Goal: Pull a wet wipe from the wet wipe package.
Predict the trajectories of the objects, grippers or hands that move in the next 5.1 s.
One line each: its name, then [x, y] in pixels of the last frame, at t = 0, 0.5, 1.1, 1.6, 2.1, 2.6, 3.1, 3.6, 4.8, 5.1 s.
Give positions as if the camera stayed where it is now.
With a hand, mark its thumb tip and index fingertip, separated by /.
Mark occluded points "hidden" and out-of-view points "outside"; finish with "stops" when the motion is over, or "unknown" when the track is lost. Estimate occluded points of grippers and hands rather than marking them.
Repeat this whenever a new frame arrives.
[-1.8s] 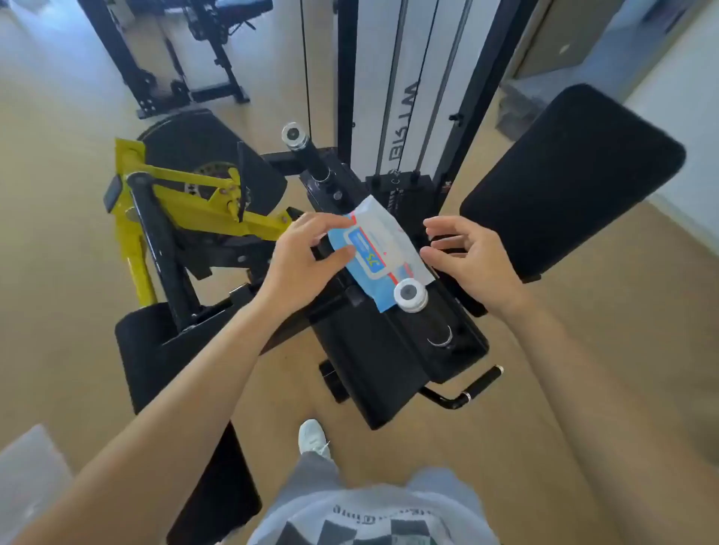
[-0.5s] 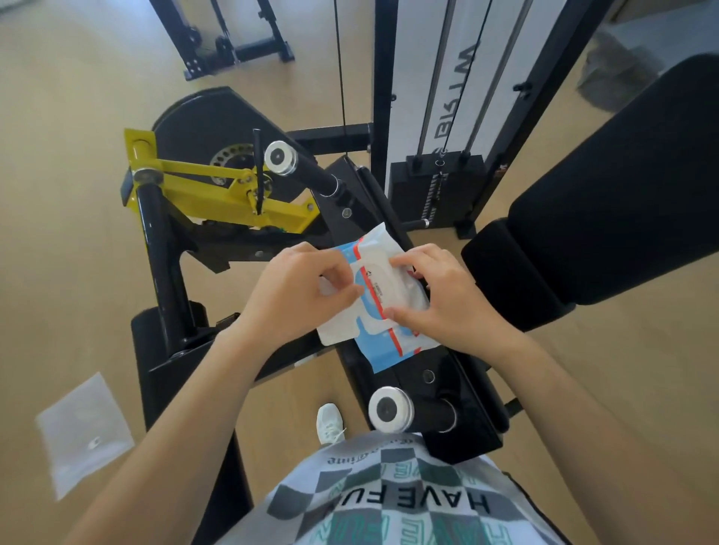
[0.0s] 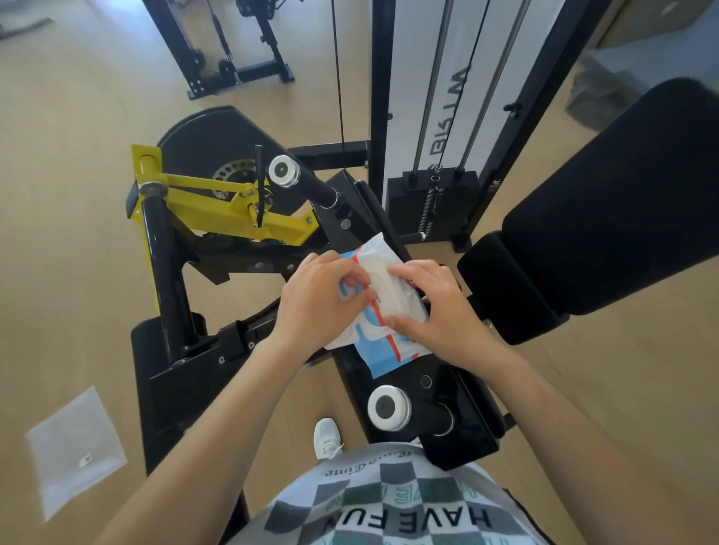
white wet wipe: hidden hidden hidden hidden [377, 287] [387, 284] [411, 258] [405, 259] [412, 271] [414, 273]
left hand: [373, 287]/[365, 280] [369, 338]/[365, 334] [370, 313]/[368, 299] [371, 295]/[369, 298] [364, 275]/[365, 282] [386, 310]/[368, 284] [387, 313]/[375, 296] [388, 313]/[376, 300] [364, 267]/[363, 264] [308, 283]/[308, 276]
right hand: [384, 317]/[391, 267] [388, 314]/[385, 274] [379, 321]/[383, 271] [382, 323]/[385, 274] [368, 296]/[369, 278] [392, 265]/[394, 269] [453, 222]/[447, 215] [422, 241]/[421, 235] [389, 293]/[401, 255] [390, 293]/[404, 255]

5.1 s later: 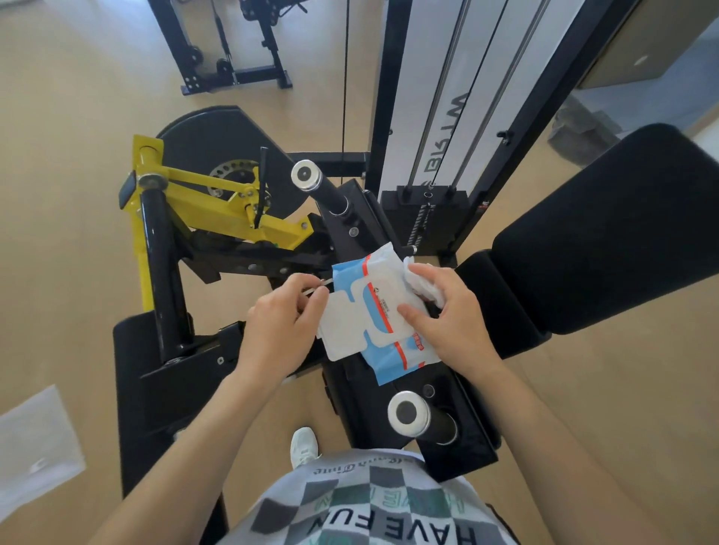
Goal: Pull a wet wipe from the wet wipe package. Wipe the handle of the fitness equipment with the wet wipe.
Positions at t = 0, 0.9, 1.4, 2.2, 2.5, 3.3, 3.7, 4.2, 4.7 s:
white wet wipe: [422, 283] [428, 254] [391, 247] [402, 266] [392, 265] [346, 211] [336, 203] [307, 188] [336, 206]
left hand: [318, 287]/[316, 280] [411, 257]/[398, 214] [373, 229]/[371, 244] [369, 249]/[372, 239] [353, 248]/[360, 235] [326, 220]/[322, 218] [318, 203]/[310, 201] [291, 192]/[296, 184] [319, 212]/[319, 200]
right hand: [398, 301]/[412, 266] [417, 234]/[409, 211] [428, 215]/[420, 220] [427, 228]/[434, 218] [411, 251]/[406, 227] [369, 199]/[368, 191] [345, 190]/[350, 186] [322, 185]/[313, 160] [340, 199]/[328, 183]

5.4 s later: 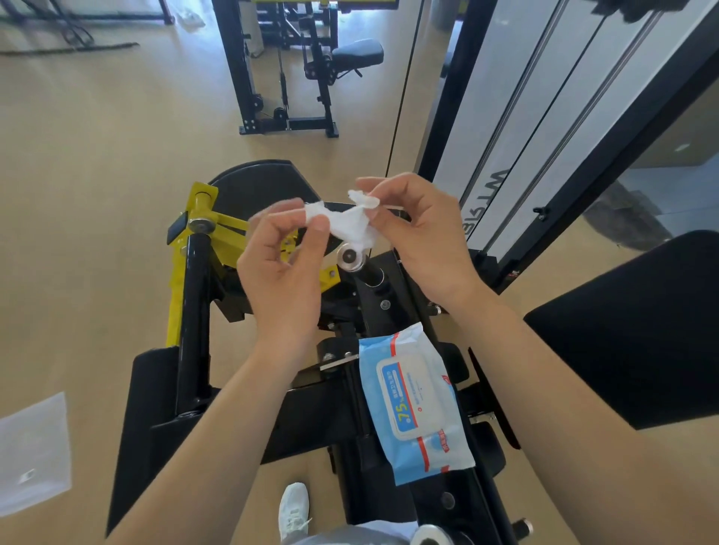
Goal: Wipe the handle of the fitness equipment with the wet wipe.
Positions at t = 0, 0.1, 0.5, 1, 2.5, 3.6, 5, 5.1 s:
white wet wipe: [344, 221] [335, 221] [339, 256] [341, 267] [340, 257] [421, 415] outside outside
left hand: [318, 219]/[315, 217] [311, 209]/[306, 217] [331, 262]/[333, 250] [341, 273]/[339, 258] [343, 272]/[335, 248] [402, 412]/[401, 377] outside/[445, 541] outside/[438, 528]
right hand: [370, 208]/[366, 201] [365, 204]/[364, 198] [381, 256]/[375, 248] [372, 260]/[363, 244] [370, 256]/[368, 247] [446, 403]/[445, 400] outside/[465, 544] outside/[464, 535]

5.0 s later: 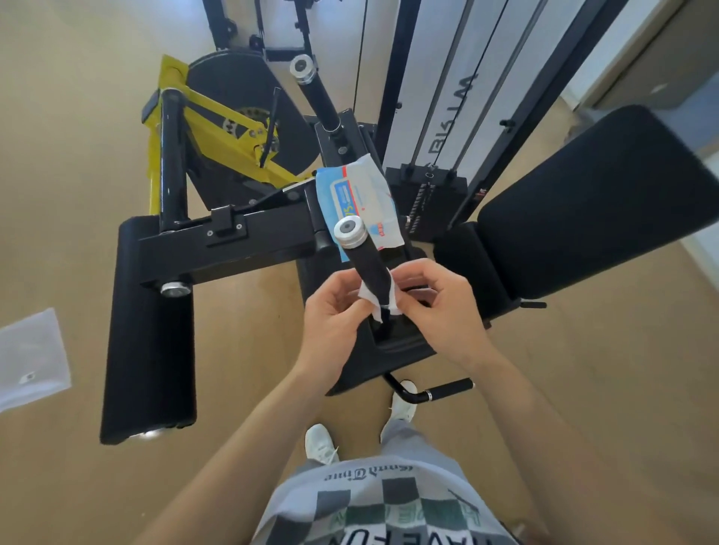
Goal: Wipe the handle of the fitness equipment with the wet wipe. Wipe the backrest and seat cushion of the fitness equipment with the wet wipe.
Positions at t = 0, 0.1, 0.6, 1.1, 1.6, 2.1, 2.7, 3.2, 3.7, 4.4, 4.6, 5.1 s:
white wet wipe: [379, 301] [375, 293] [379, 294] [384, 299] [359, 259] [375, 284] [373, 285] [383, 344] [483, 344] [437, 317] [432, 296] [406, 237]
left hand: [370, 301]/[373, 278] [359, 292]/[367, 265] [370, 291]/[369, 271] [377, 313]/[371, 304] [344, 258]/[342, 236] [358, 279]/[357, 258] [362, 276]/[357, 250] [384, 328]/[384, 330] [459, 335]/[461, 343] [431, 313]/[417, 314] [428, 311]/[420, 311] [418, 303]/[407, 300]
right hand: [389, 293]/[388, 277] [387, 284]/[386, 268] [383, 294]/[384, 263] [395, 298]/[394, 272] [365, 245]/[368, 220] [386, 278]/[384, 257] [382, 275]/[380, 250] [385, 336]/[387, 331] [496, 337]/[501, 329] [438, 313]/[430, 292] [433, 312]/[427, 281] [404, 246]/[401, 217]

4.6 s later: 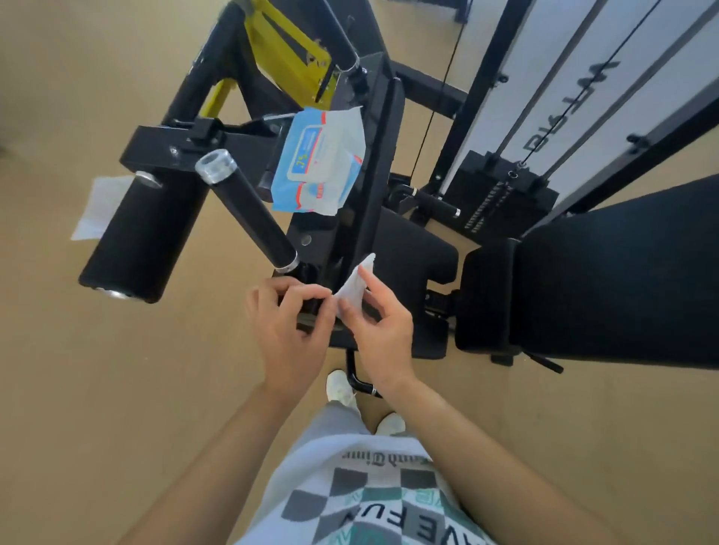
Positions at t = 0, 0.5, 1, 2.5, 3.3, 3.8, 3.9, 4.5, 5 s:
white wet wipe: [354, 285] [369, 215] [354, 243] [389, 155] [400, 106] [387, 133] [393, 116] [389, 158] [381, 180]
left hand: [328, 296]/[322, 292] [323, 284]/[317, 276] [322, 285]/[309, 281] [357, 193]/[332, 159] [355, 189]/[329, 164] [355, 188]/[327, 165] [355, 188]/[327, 166] [355, 188]/[330, 166] [329, 285]/[312, 268]
right hand: [344, 301]/[360, 269] [359, 223]/[376, 191] [370, 276]/[354, 257] [393, 185]/[383, 157] [399, 104]/[404, 81] [393, 165]/[383, 128] [395, 144]/[387, 105] [386, 167]/[392, 133] [380, 203]/[378, 171]

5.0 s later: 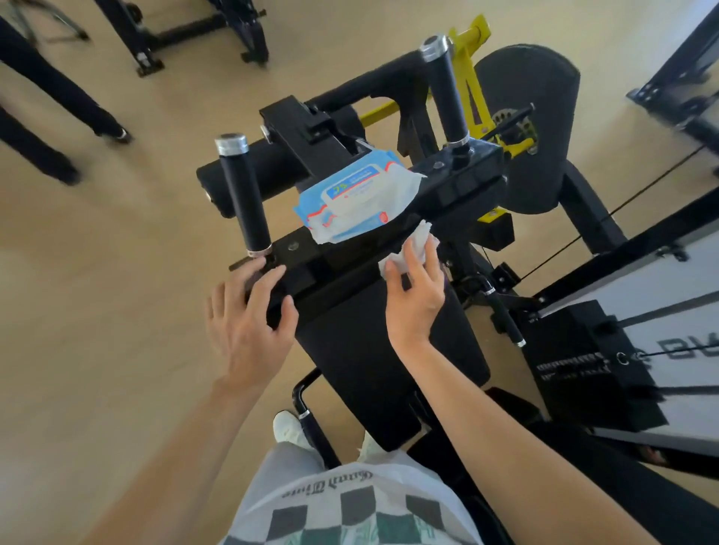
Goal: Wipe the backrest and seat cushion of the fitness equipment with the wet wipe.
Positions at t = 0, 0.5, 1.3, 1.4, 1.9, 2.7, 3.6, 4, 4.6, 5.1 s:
white wet wipe: [408, 249] [322, 302] [281, 337] [271, 334] [271, 328] [269, 331] [277, 339] [279, 339] [332, 313] [320, 320]
left hand: [277, 292]/[274, 269] [267, 311]/[262, 281] [266, 339]/[267, 341] [247, 335]/[250, 339] [258, 325]/[256, 327] [265, 321]/[256, 320] [267, 344]/[263, 344] [264, 346]/[266, 345] [246, 319]/[254, 325] [249, 304]/[254, 317]
right hand: [392, 267]/[411, 240] [315, 326]/[315, 305] [298, 349]/[293, 329] [295, 348]/[289, 327] [284, 337]/[282, 327] [274, 344]/[270, 341] [292, 342]/[292, 330] [311, 324]/[291, 319] [367, 303]/[339, 302] [363, 292]/[328, 302]

